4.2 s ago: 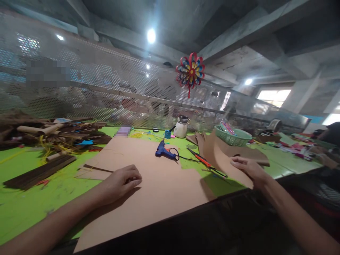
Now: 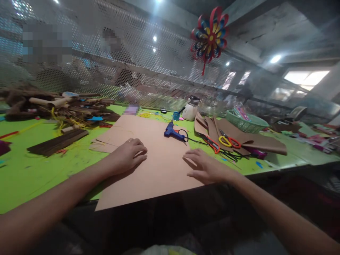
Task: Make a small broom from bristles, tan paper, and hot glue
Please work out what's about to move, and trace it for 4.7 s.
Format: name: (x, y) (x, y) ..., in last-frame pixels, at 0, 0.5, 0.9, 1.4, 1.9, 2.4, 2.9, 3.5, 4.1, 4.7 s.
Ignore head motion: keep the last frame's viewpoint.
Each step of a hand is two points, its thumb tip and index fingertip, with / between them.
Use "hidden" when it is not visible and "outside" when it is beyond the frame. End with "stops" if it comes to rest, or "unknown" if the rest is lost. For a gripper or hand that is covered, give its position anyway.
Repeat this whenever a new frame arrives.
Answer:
long tan paper sheet: (154, 177) (158, 176) (168, 168) (172, 154) (175, 179) (165, 190) (171, 205) (184, 195) (184, 186) (150, 166)
left hand: (147, 155)/(147, 155) (145, 157)/(138, 159) (143, 146)/(138, 151) (140, 122)/(138, 125) (164, 225)/(174, 183) (156, 217)/(169, 203) unknown
right hand: (189, 172)/(184, 158) (198, 164)/(194, 159) (215, 160)/(216, 150) (209, 165)/(207, 175) (186, 209)/(170, 214) (197, 221)/(183, 196) (178, 226)/(172, 231) (167, 229)/(163, 212) (225, 161)/(215, 152) (168, 184)/(167, 156)

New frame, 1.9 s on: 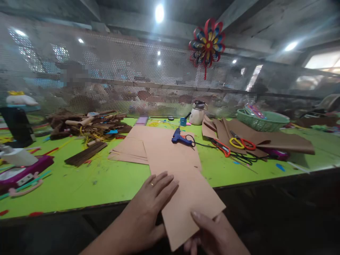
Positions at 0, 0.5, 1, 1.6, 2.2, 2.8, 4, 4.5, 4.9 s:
long tan paper sheet: (178, 183) (168, 192) (175, 207) (185, 197) (178, 186) (147, 170) (169, 183) (169, 194) (168, 202)
left hand: (173, 228)/(181, 188) (165, 220)/(176, 206) unknown
right hand: (192, 213)/(178, 217) (204, 225)/(188, 199) (185, 229)/(181, 234) (175, 231)/(172, 216) (230, 164)/(221, 156) (173, 188)/(169, 161) (173, 189)/(186, 157) (183, 195)/(175, 173) (175, 196)/(176, 172)

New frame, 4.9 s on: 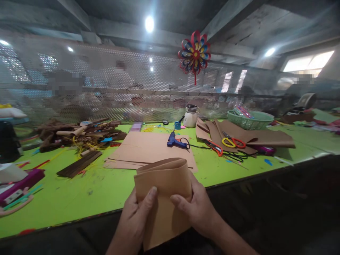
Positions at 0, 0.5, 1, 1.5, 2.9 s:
long tan paper sheet: (164, 200) (169, 216) (173, 226) (172, 217) (172, 203)
left hand: (160, 188)/(155, 179) (164, 199)/(160, 187) (166, 203)/(167, 189) (164, 202)/(164, 203) unknown
right hand: (172, 197)/(172, 174) (192, 175)/(192, 184) (195, 186)/(199, 190) (192, 177)/(193, 180) (183, 213)/(187, 198)

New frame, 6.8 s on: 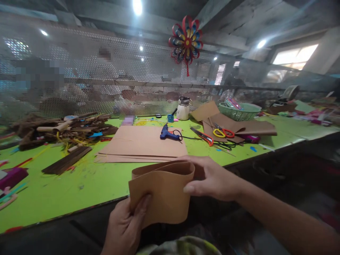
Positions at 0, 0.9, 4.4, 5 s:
long tan paper sheet: (162, 193) (163, 193) (152, 196) (154, 163)
right hand: (185, 192)/(167, 167) (170, 196)/(167, 181) (181, 172)/(177, 164) (171, 164)/(176, 168)

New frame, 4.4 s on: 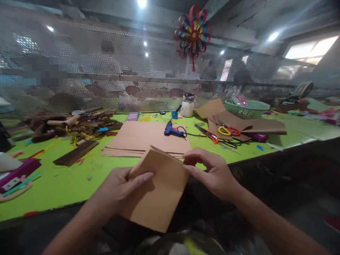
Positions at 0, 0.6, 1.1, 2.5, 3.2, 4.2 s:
long tan paper sheet: (158, 188) (157, 158) (156, 155) (158, 153) (164, 154) (164, 154)
orange and black utility knife: (208, 134) (208, 134) (208, 134) (208, 134) (205, 129) (187, 140)
left hand: (155, 174)/(150, 185) (161, 151)/(162, 139) (154, 190)/(153, 180) (144, 187)/(146, 177) (157, 169)/(152, 175) (157, 171)/(155, 174)
right hand: (185, 167)/(181, 159) (175, 159)/(179, 164) (176, 160)/(179, 163) (181, 180)/(179, 167) (202, 127)/(202, 131) (182, 139)/(184, 144)

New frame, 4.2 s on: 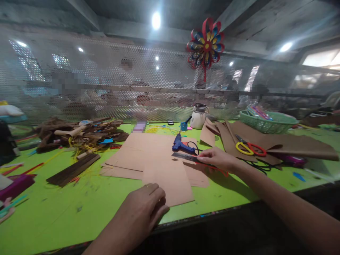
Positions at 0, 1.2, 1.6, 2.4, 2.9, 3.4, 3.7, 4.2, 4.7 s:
orange and black utility knife: (202, 161) (217, 191) (219, 197) (227, 215) (229, 227) (234, 241) (225, 237) (210, 242) (193, 242)
left hand: (164, 205)/(162, 209) (172, 194)/(174, 192) (175, 199)/(186, 192) (189, 206)/(196, 199) (175, 192)/(185, 184) (177, 197)/(187, 188) stops
right hand: (196, 160)/(198, 165) (218, 199)/(207, 189) (218, 204)/(205, 189) (241, 226)/(225, 209) (231, 235)/(213, 214) outside/(224, 226) (229, 247)/(209, 223) (214, 251)/(197, 224) (195, 251)/(181, 223)

